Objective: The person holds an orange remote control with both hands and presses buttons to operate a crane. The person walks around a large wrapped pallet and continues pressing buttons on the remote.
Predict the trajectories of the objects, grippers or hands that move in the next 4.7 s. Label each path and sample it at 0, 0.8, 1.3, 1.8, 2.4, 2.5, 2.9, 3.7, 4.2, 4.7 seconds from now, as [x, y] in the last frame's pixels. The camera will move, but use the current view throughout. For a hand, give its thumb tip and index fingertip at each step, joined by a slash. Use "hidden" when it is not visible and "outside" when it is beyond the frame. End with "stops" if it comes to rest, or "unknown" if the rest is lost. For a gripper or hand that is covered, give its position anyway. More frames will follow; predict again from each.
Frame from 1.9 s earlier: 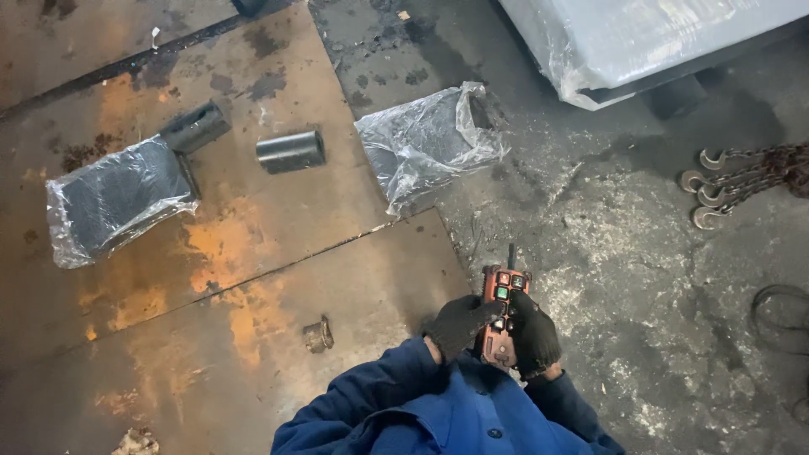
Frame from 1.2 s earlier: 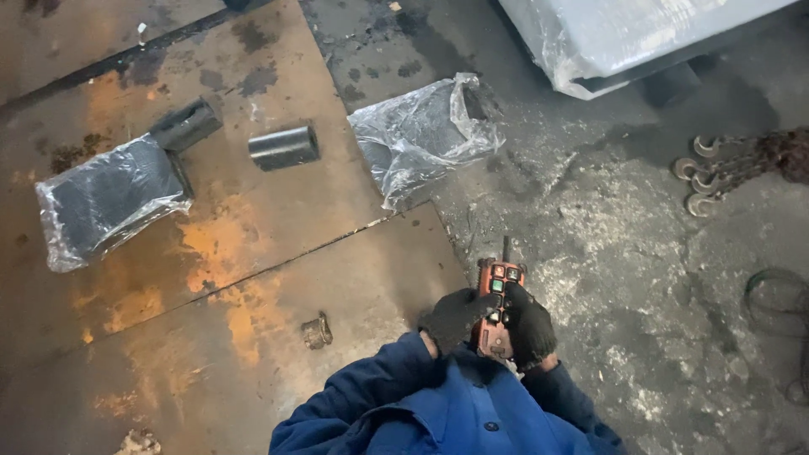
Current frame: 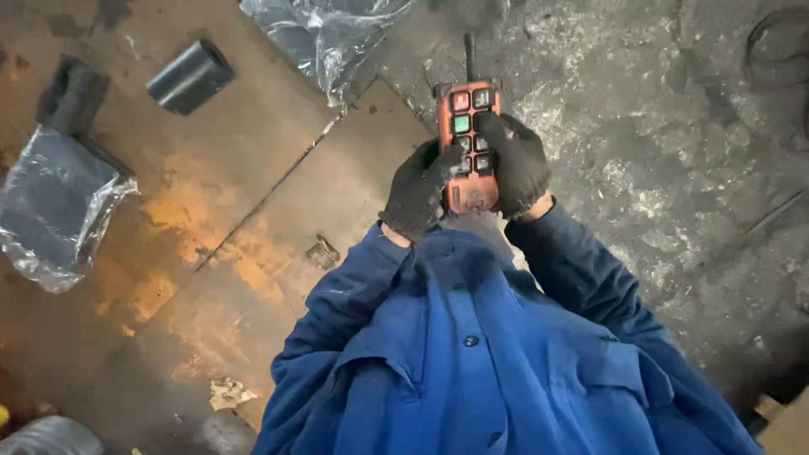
orange crane remote control: [470, 147] [472, 152] [462, 131] [464, 145] [471, 164] [473, 164] [473, 165] [469, 167] [470, 164] [472, 131]
right hand: [486, 123]/[471, 123] [488, 143]/[483, 122] [477, 116]/[467, 125] [484, 124]/[473, 143] [486, 134]/[473, 143] [487, 134]/[474, 144] [486, 135]/[474, 146] [483, 138]/[471, 148] [482, 140]/[474, 148] [489, 107]/[482, 102]

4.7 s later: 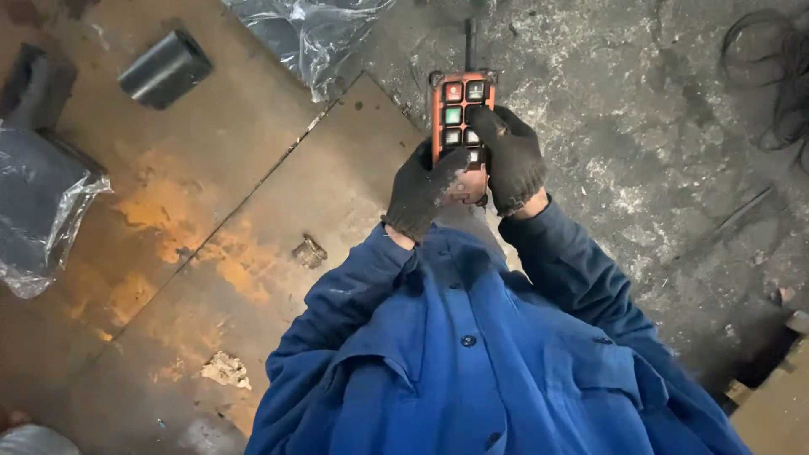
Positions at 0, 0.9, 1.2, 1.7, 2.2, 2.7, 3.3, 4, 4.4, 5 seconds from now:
orange crane remote control: [461, 138] [455, 149] [454, 151] [452, 153] [454, 154] [452, 157] [454, 159] [450, 162] [460, 126] [457, 128]
left hand: [460, 158]/[459, 138] [467, 161]/[463, 145] [467, 162]/[462, 155] [462, 165]/[459, 157] [463, 165]/[457, 161] [460, 169]/[458, 161] [453, 161]/[450, 159] [447, 154]/[449, 148] [446, 140]/[448, 130] [464, 135]/[458, 117]
right hand: [479, 116]/[471, 110] [468, 128]/[460, 125] [467, 130]/[459, 125] [465, 132]/[458, 127] [467, 131]/[459, 128] [465, 134]/[459, 133] [468, 133]/[457, 131] [465, 132]/[456, 134] [485, 117]/[473, 99] [475, 113]/[467, 100]

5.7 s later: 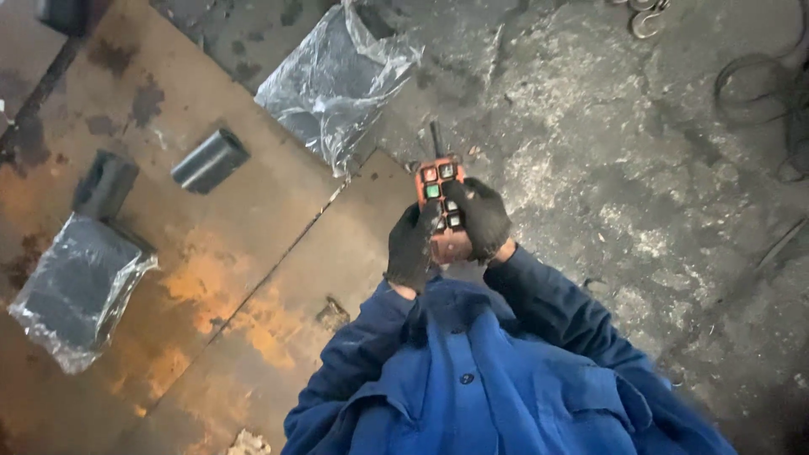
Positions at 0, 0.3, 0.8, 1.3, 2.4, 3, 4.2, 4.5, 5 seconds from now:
left hand: [434, 208]/[437, 206] [430, 212]/[439, 211] [451, 222]/[446, 208] [429, 209]/[443, 211] [428, 213]/[441, 214] [434, 214]/[437, 206] [439, 207]/[443, 199] [436, 205]/[442, 203] [431, 202]/[437, 206]
right hand: [443, 199]/[445, 189] [450, 189]/[444, 188] [453, 188]/[446, 192] [450, 190]/[443, 194] [449, 195]/[442, 195] [458, 194]/[449, 180] [456, 176]/[444, 178] stops

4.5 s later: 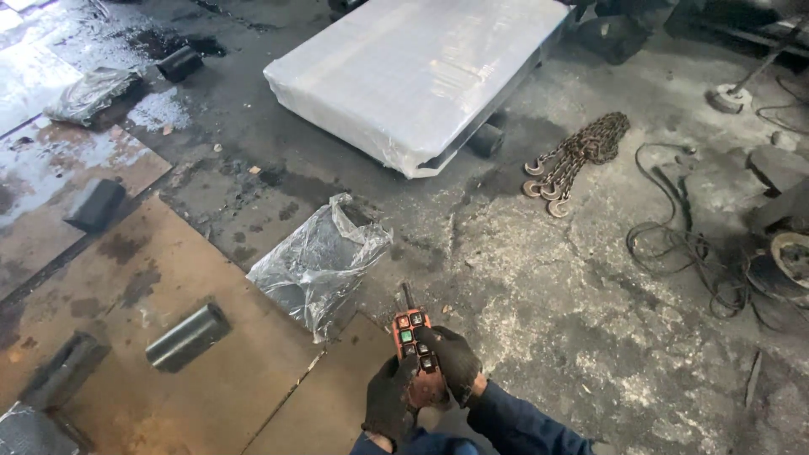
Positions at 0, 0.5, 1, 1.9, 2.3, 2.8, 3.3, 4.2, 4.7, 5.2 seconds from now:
right hand: [424, 331]/[415, 335] [423, 335]/[416, 337] [424, 339]/[416, 344] [426, 341]/[418, 345] [426, 344]/[418, 348] stops

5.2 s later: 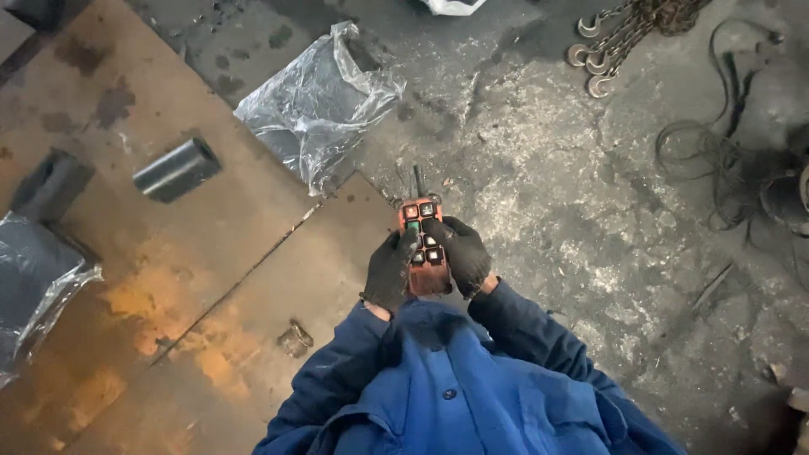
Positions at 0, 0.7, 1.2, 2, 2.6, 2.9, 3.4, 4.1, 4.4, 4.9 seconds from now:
orange crane remote control: [425, 245] [425, 225] [424, 233] [423, 236] [424, 236] [424, 237] [423, 236] [421, 246] [418, 249] [418, 253]
left hand: [412, 233]/[421, 233] [426, 229]/[423, 209] [427, 235]/[425, 219] [431, 241]/[426, 222] [439, 248]/[428, 217] [437, 250]/[427, 221] [436, 248]/[426, 221] [419, 222]/[422, 208] [418, 215]/[418, 208] [417, 219]/[415, 214]
right hand: [433, 225]/[425, 221] [436, 209]/[430, 202] [435, 216]/[429, 210] [434, 217]/[428, 213] [434, 218]/[429, 213] [433, 219]/[428, 214] [433, 218]/[428, 213] [429, 227]/[425, 220] [427, 235]/[423, 224] [426, 239]/[420, 229]

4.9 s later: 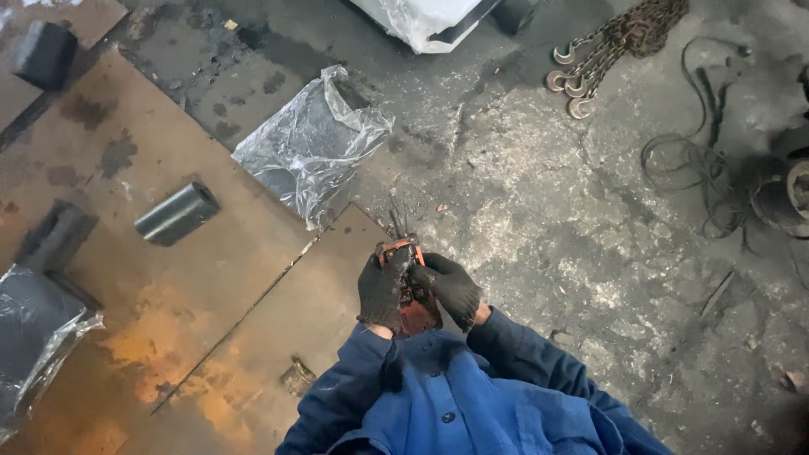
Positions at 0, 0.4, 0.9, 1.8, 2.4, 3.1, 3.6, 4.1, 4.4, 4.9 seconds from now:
orange crane remote control: [410, 286] [410, 284] [410, 284] [411, 283] [412, 285] [404, 276] [408, 275] [404, 269] stops
left hand: [406, 252]/[405, 248] [406, 251]/[403, 250] [407, 253]/[406, 246] [407, 252]/[406, 247] [408, 253]/[408, 250] [396, 244]/[401, 242] [398, 239]/[402, 234] stops
right hand: [416, 271]/[411, 261] [419, 270]/[414, 260] [419, 270]/[415, 260] [419, 269]/[416, 258] [418, 271]/[415, 262] [414, 289]/[411, 246] [416, 282]/[413, 241] [412, 275]/[409, 236] stops

